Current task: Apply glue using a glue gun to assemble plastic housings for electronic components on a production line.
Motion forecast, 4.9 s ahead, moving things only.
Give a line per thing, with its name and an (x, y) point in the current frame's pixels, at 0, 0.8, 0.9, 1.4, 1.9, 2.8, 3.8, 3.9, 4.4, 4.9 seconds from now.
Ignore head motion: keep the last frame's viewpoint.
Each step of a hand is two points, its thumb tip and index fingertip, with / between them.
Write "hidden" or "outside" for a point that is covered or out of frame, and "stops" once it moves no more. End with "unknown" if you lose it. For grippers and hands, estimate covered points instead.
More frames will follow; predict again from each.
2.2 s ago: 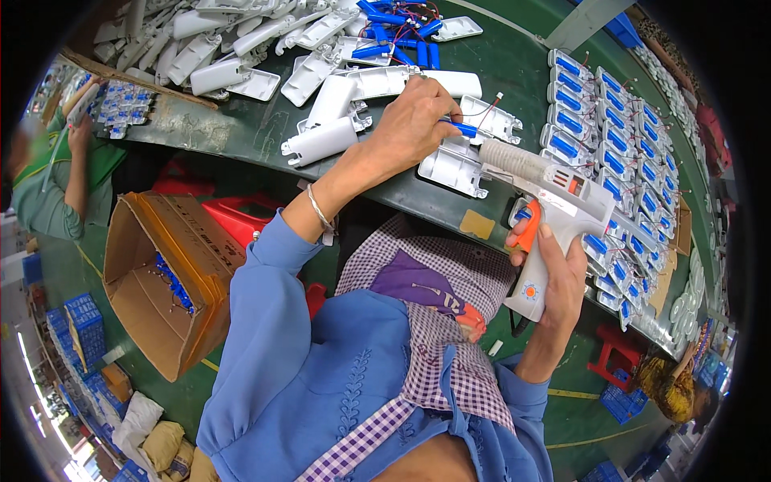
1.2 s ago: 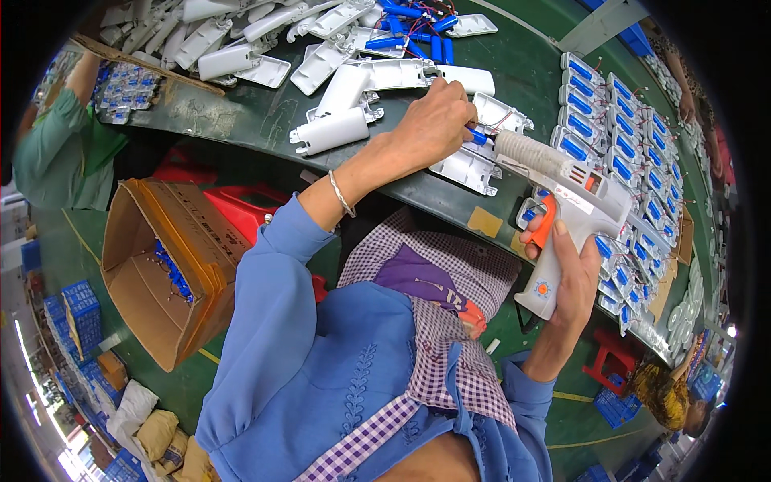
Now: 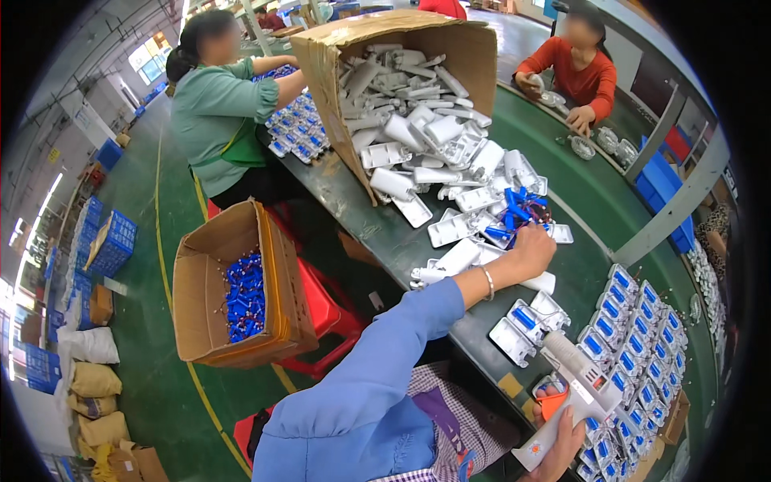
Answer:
white glue gun with orange trigger: (585, 388) (587, 390) (586, 394) (574, 392) (556, 379) (565, 397) (570, 395) (569, 397) (569, 402) (574, 403)
blue battery with wire lead: hidden (498, 296) (496, 305) (487, 305) (488, 307) (516, 327) (513, 336) stops
left hand: (545, 254)/(541, 251) (499, 307)/(480, 302) (494, 316)/(487, 302) (482, 310)/(484, 301) (484, 311)/(484, 302) (512, 327)/(517, 316) (507, 332)/(513, 324) (507, 333)/(513, 324) (511, 330)/(513, 322) (517, 322)/(520, 317)
right hand: (568, 407)/(563, 402) (571, 407)/(566, 395) (570, 411)/(567, 397) (556, 414)/(553, 394) (536, 400)/(533, 387) (544, 418)/(542, 405) (550, 417)/(547, 404) (549, 419)/(545, 406) (551, 423)/(547, 407) (564, 426)/(557, 405)

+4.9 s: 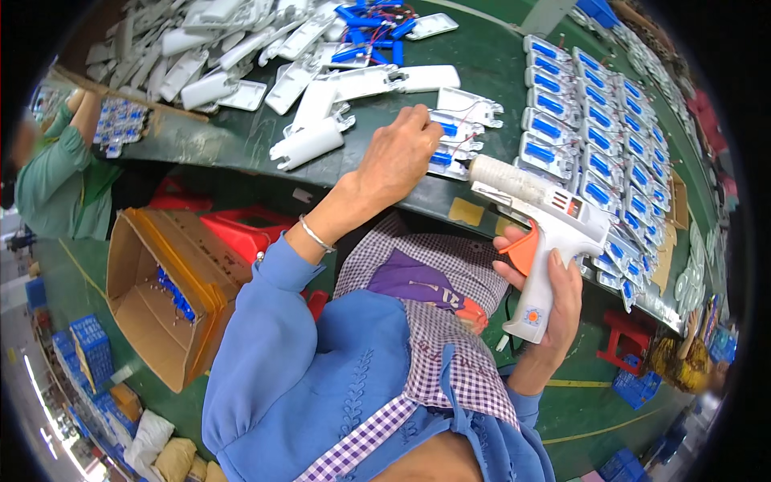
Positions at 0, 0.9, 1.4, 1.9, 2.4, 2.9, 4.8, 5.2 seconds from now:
white glue gun with orange trigger: (557, 214) (665, 307) (661, 331) (649, 276) (634, 232) (632, 234) (624, 226) (622, 225)
blue battery with wire lead: (443, 128) (617, 122) hidden hidden hidden hidden hidden hidden
blue battery with wire lead: (438, 158) (611, 145) hidden hidden hidden hidden hidden hidden
white plastic housing: (453, 130) (631, 132) hidden hidden hidden hidden hidden hidden
white plastic housing: (447, 163) (631, 158) hidden hidden hidden hidden hidden hidden
white plastic housing: (428, 78) (428, 78) (428, 78) (428, 78) (428, 78) (439, 75) (464, 153) (464, 153)
left hand: (432, 144)/(432, 136) (605, 125)/(599, 122) (634, 134)/(633, 130) (544, 114)/(544, 102) (413, 82)/(415, 74) (426, 78)/(434, 70) (340, 50)/(330, 45) outside
right hand: (557, 249)/(535, 222) (655, 346)/(658, 302) (646, 359)/(654, 323) (648, 296)/(643, 262) (634, 274)/(622, 231) (639, 260)/(624, 217) (627, 267)/(612, 232) (619, 261)/(606, 230)

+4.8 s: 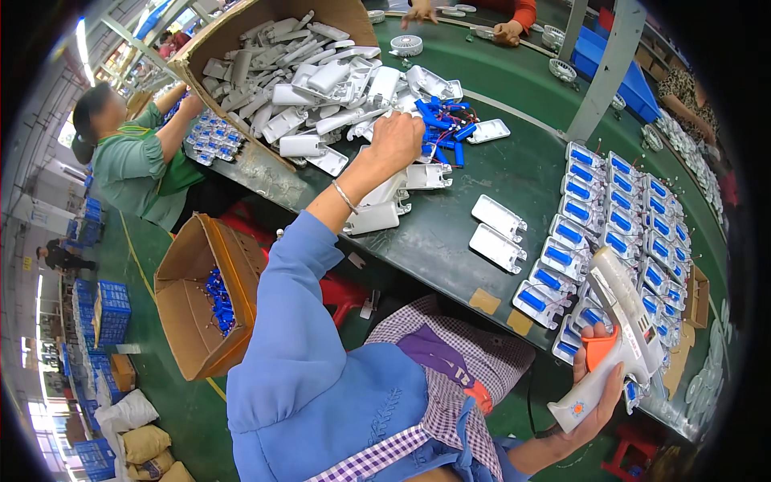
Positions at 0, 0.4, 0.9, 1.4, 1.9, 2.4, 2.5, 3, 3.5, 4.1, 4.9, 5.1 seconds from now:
white glue gun with orange trigger: (626, 325) (627, 325) (619, 315) (613, 306) (601, 300) (554, 251) (550, 247) (571, 261) stops
blue battery with wire lead: hidden (429, 95) (434, 144) (437, 192) (438, 237) (439, 240) (439, 241) (465, 206) (502, 207) (499, 221) stops
left hand: (417, 141)/(410, 135) (421, 82)/(419, 88) (447, 259)/(445, 245) (435, 242)/(452, 224) (431, 248)/(435, 236) (434, 246)/(430, 236) (434, 246)/(431, 236) (462, 212)/(461, 198) (498, 205)/(499, 192) (495, 218)/(498, 209) stops
right hand: (622, 364)/(616, 332) (617, 358)/(612, 330) (615, 356)/(609, 332) (606, 345)/(599, 318) (585, 328)/(585, 301) (540, 272)/(537, 260) (536, 269)/(533, 258) (554, 284)/(550, 271) (553, 292)/(547, 279) stops

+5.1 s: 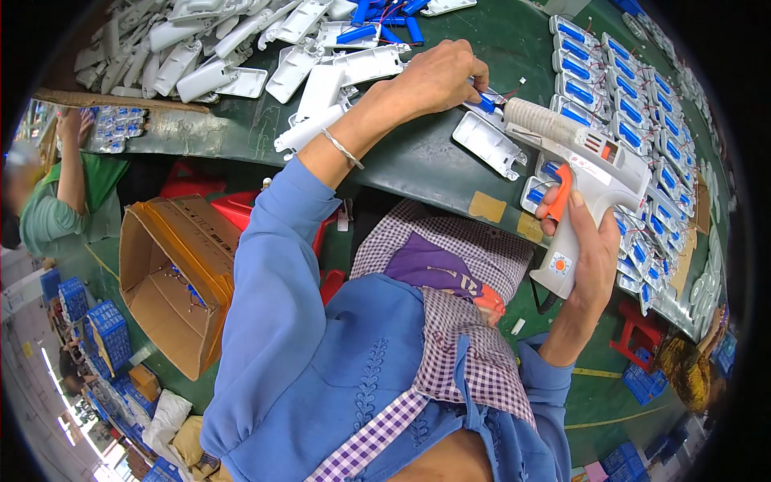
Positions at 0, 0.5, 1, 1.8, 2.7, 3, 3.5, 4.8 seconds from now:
white glue gun with orange trigger: (593, 161) (590, 168) (600, 165) (612, 196) (586, 201) (588, 212) (589, 221) (589, 220)
blue battery with wire lead: hidden hidden hidden (401, 47) (443, 106) (480, 119) (490, 135) (487, 140)
left hand: (477, 96)/(477, 87) (473, 99)/(473, 87) (438, 35)/(419, 24) (398, 50)/(392, 38) (433, 115)/(426, 99) (465, 118)/(464, 102) (480, 130)/(481, 117) (478, 129)/(481, 122)
right hand: (577, 192)/(565, 176) (577, 200)/(566, 179) (596, 206)/(582, 177) (603, 233)/(589, 198) (573, 236)/(561, 212) (576, 246)/(564, 222) (575, 255)/(563, 231) (572, 252)/(563, 228)

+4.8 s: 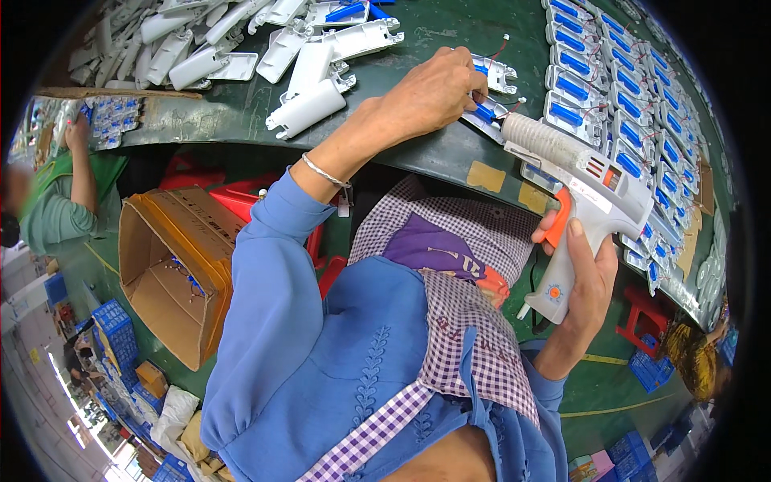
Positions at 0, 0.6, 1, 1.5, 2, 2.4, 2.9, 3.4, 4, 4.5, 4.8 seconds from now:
white glue gun with orange trigger: (593, 187) (594, 185) (604, 183) (684, 256) (686, 338) (691, 311) (682, 238) (678, 221) (671, 221) stops
blue battery with wire lead: (478, 70) (478, 70) (478, 70) (506, 71) hidden hidden hidden hidden hidden hidden hidden
blue battery with wire lead: (483, 112) (473, 107) (457, 105) (503, 106) hidden hidden hidden hidden hidden hidden hidden
white plastic housing: (490, 75) (490, 75) (490, 75) (518, 74) hidden hidden hidden hidden hidden hidden hidden
white plastic housing: (488, 122) (488, 122) (488, 122) (525, 112) hidden hidden hidden hidden hidden hidden hidden
white plastic housing: (306, 110) (306, 110) (306, 110) (306, 110) (306, 110) (306, 110) hidden hidden (449, 115) (440, 111) (440, 111)
white plastic housing: (366, 40) (366, 40) (366, 40) (366, 40) (366, 40) (366, 40) (360, 42) (436, 46) (436, 46) (436, 46) (485, 37)
white plastic housing: (310, 69) (310, 69) (310, 69) (310, 69) (310, 69) (310, 69) (338, 61) (367, 54) stops
left hand: (473, 101)/(476, 94) (461, 99)/(460, 88) (455, 90)/(452, 77) (501, 86)/(497, 79) (673, 164)/(669, 158) (668, 159)/(670, 155) (363, 78)/(320, 41) (379, 94)/(349, 59) (439, 133)/(445, 130) (426, 62)/(424, 58) (466, 67)/(466, 61)
right hand: (577, 220)/(566, 197) (596, 221)/(573, 190) (610, 225)/(586, 187) (679, 303)/(671, 248) (672, 371)/(684, 330) (671, 359)/(681, 314) (677, 284)/(671, 239) (674, 276)/(664, 221) (667, 275)/(658, 223) (665, 271)/(651, 222) (663, 266)/(651, 224)

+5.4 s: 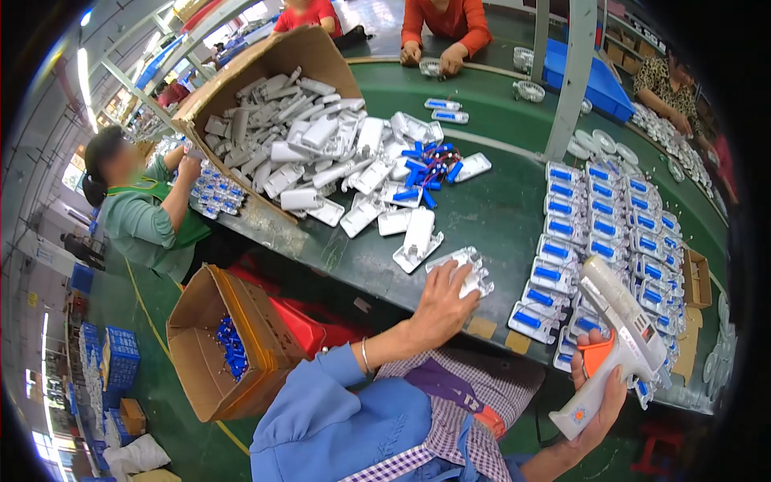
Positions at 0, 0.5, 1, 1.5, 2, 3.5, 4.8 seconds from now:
white glue gun with orange trigger: (624, 328) (623, 325) (617, 324) (587, 304) (525, 272) (549, 276) (550, 276)
blue battery with wire lead: hidden hidden (415, 132) (427, 291) (422, 289) (473, 250) (467, 252)
left hand: (474, 305)/(474, 293) (449, 201)/(453, 192) (421, 142)/(410, 136) (432, 298)/(427, 284) (422, 296)/(415, 290) (467, 253)/(464, 242) (443, 202)/(437, 198)
right hand: (621, 363)/(614, 336) (621, 362)/(614, 335) (613, 357)/(607, 332) (588, 335)/(583, 310) (519, 295)/(512, 285) (541, 301)/(534, 288) (547, 299)/(538, 286)

